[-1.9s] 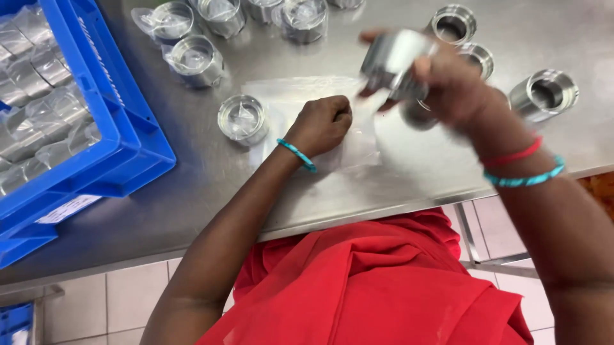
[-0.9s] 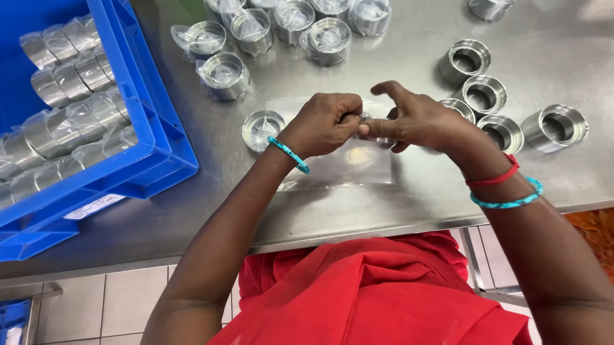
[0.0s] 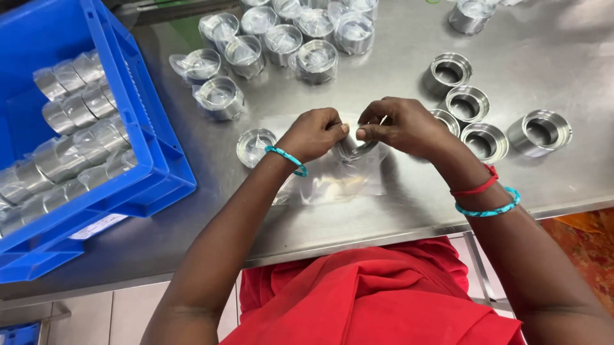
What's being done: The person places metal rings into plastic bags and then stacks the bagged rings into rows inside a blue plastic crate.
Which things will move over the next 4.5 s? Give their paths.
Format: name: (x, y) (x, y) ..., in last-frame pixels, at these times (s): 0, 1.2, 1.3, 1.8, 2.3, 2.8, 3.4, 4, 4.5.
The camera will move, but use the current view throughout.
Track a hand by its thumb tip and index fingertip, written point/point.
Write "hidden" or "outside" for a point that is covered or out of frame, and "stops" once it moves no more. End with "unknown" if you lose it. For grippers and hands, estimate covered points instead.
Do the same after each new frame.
steel ring: (355, 144) (345, 158) (351, 155) (362, 132) (373, 108) (355, 56) (367, 71) stops
steel ring: (441, 126) (441, 126) (441, 126) (441, 126) (441, 126) (441, 126) (446, 108) (452, 165) (465, 153)
left hand: (348, 129)/(337, 135) (356, 110)/(354, 118) (361, 130)/(360, 116) (354, 140)/(349, 123) (369, 158)/(382, 122) (412, 144)/(429, 91) (424, 153)/(423, 116) (405, 155)/(383, 139) (361, 156)/(357, 156)
right hand: (357, 136)/(364, 129) (366, 144)/(374, 88) (368, 157)/(371, 99) (374, 154)/(362, 146) (389, 105)/(391, 99) (358, 53)/(372, 26) (410, 124)/(424, 101) (402, 189)/(427, 134) (424, 160)/(444, 112)

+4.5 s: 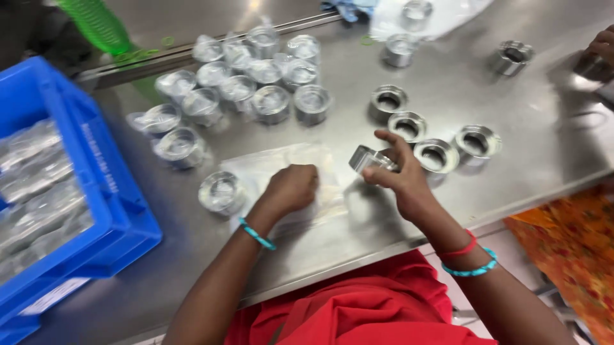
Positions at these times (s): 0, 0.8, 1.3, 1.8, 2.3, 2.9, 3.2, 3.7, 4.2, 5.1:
steel ring: (372, 164) (269, 190) (283, 169) (233, 139) (193, 133) stops
steel ring: (435, 159) (435, 159) (435, 159) (435, 159) (422, 155) (394, 191) (385, 184) stops
left hand: (315, 183)/(312, 183) (293, 174)/(293, 152) (294, 172)/(285, 157) (249, 144)/(252, 123) (248, 143)/(243, 114) (317, 191)/(316, 197) (311, 192)/(311, 196) (307, 188)/(306, 190) (310, 182)/(307, 187) (330, 188)/(323, 191)
right hand: (362, 177)/(375, 134) (309, 183)/(310, 136) (312, 184)/(299, 180) (323, 178)/(320, 138) (403, 169)/(424, 130) (380, 217)/(393, 169) (364, 215)/(366, 171) (408, 235)/(417, 223) (411, 225)/(431, 166) (380, 209)/(399, 161)

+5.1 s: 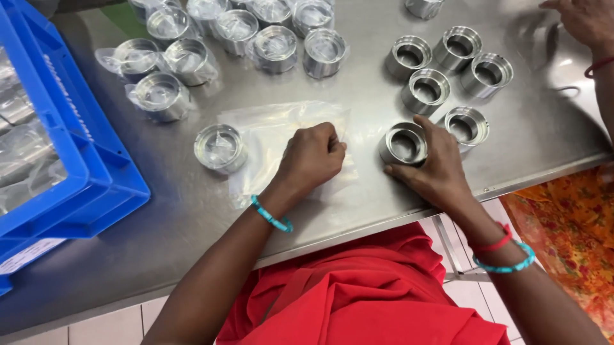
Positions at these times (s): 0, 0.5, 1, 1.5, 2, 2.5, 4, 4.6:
steel ring: (404, 146) (340, 146) (317, 139) (332, 122) (347, 113) (380, 22) (356, 21) (356, 21)
steel ring: (409, 58) (409, 58) (409, 58) (409, 58) (409, 58) (409, 58) (337, 139) (281, 139)
left hand: (341, 144)/(332, 148) (322, 137)/(323, 144) (316, 95)/(320, 100) (336, 131)/(325, 104) (338, 102)/(351, 112) (318, 127)/(313, 106) (315, 136)/(315, 140) (304, 131)/(304, 108)
right hand: (391, 171)/(418, 120) (351, 137)/(358, 115) (326, 157)/(332, 82) (352, 139)/(349, 139) (340, 143)/(360, 90) (383, 21)/outside (341, 133)/(341, 107) (318, 129)/(311, 94)

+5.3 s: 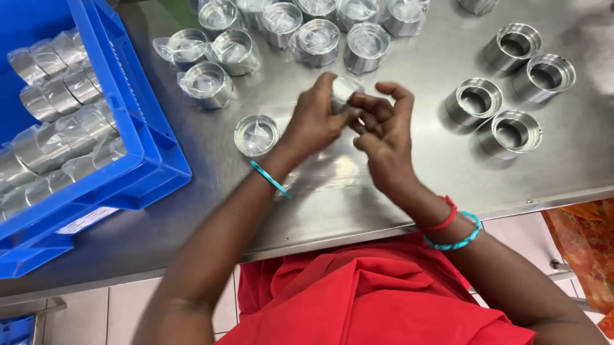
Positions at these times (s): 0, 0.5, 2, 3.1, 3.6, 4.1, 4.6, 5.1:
steel ring: (345, 94) (253, 51) (242, 41) stops
steel ring: (510, 135) (516, 131) (328, 140) (270, 72) (212, 64) (202, 58) stops
steel ring: (473, 103) (473, 103) (473, 103) (473, 103) (441, 134) (472, 139) (383, 146) (369, 149)
left hand: (357, 110)/(339, 81) (253, 56)/(264, 32) (363, 91)/(357, 98) (278, 84)/(280, 63) (247, 79)/(240, 35) (369, 147)/(363, 153) (366, 135)/(360, 135) (350, 155)/(364, 108)
right hand: (361, 140)/(377, 86) (485, 128)/(522, 89) (359, 125)/(376, 75) (387, 135)/(395, 91) (417, 150)/(431, 107) (435, 153)/(464, 108) (383, 137)/(393, 108) (379, 146)/(382, 103)

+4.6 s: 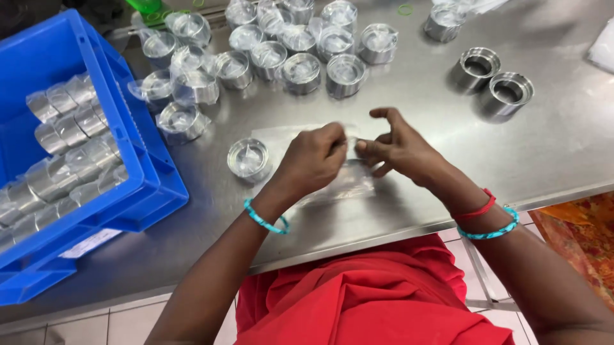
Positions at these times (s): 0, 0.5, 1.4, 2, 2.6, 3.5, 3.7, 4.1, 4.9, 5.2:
steel ring: (353, 149) (343, 153) (380, 139) (383, 75) (383, 75) (383, 75) (383, 75) (383, 75) (380, 76) (391, 102)
steel ring: (476, 69) (476, 69) (476, 69) (464, 72) (416, 137) (330, 150) (317, 153) (322, 140) (346, 109) (373, 101)
left hand: (343, 144)/(339, 145) (332, 164)/(341, 120) (366, 120)/(359, 110) (210, 98)/(206, 96) (362, 166)/(340, 157) (337, 125)/(333, 130) (335, 120)/(331, 121) (319, 143)/(312, 132) (344, 116)/(335, 99) (376, 100)/(356, 84)
right hand: (360, 145)/(370, 120) (358, 153)/(356, 116) (386, 130)/(409, 94) (426, 52)/(437, 37) (403, 154)/(414, 108) (344, 130)/(355, 105) (336, 134)/(341, 97) (336, 156)/(331, 152) (375, 104)/(366, 68) (382, 124)/(388, 78)

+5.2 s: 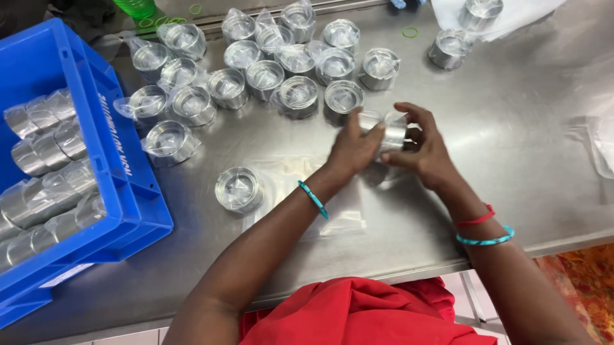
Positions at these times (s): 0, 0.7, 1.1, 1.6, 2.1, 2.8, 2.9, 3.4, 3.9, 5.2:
steel ring: (342, 102) (356, 113) (389, 143) (405, 137) (404, 153) (384, 145) (378, 147) (374, 158) (295, 125) (2, 162)
steel ring: (395, 137) (418, 144) (425, 148) (472, 157) (456, 163) (416, 148) (411, 148) (398, 155) (328, 106) (15, 156)
steel ring: (375, 130) (405, 143) (407, 145) (421, 140) (417, 154) (400, 145) (395, 146) (385, 153) (311, 116) outside
left hand: (378, 130)/(359, 109) (344, 131)/(366, 97) (380, 175)/(407, 111) (399, 169)/(429, 106) (398, 176)/(419, 149) (374, 179)/(401, 114) (376, 180)/(397, 119) (370, 184)/(403, 109) (316, 150)/(323, 78) (24, 166)/(23, 133)
right hand: (384, 158)/(393, 109) (395, 159)/(403, 117) (408, 176)/(417, 115) (455, 179)/(471, 130) (442, 183)/(448, 138) (395, 170)/(405, 126) (389, 172)/(407, 120) (384, 191)/(398, 108) (301, 147)/(306, 61) (44, 183)/outside

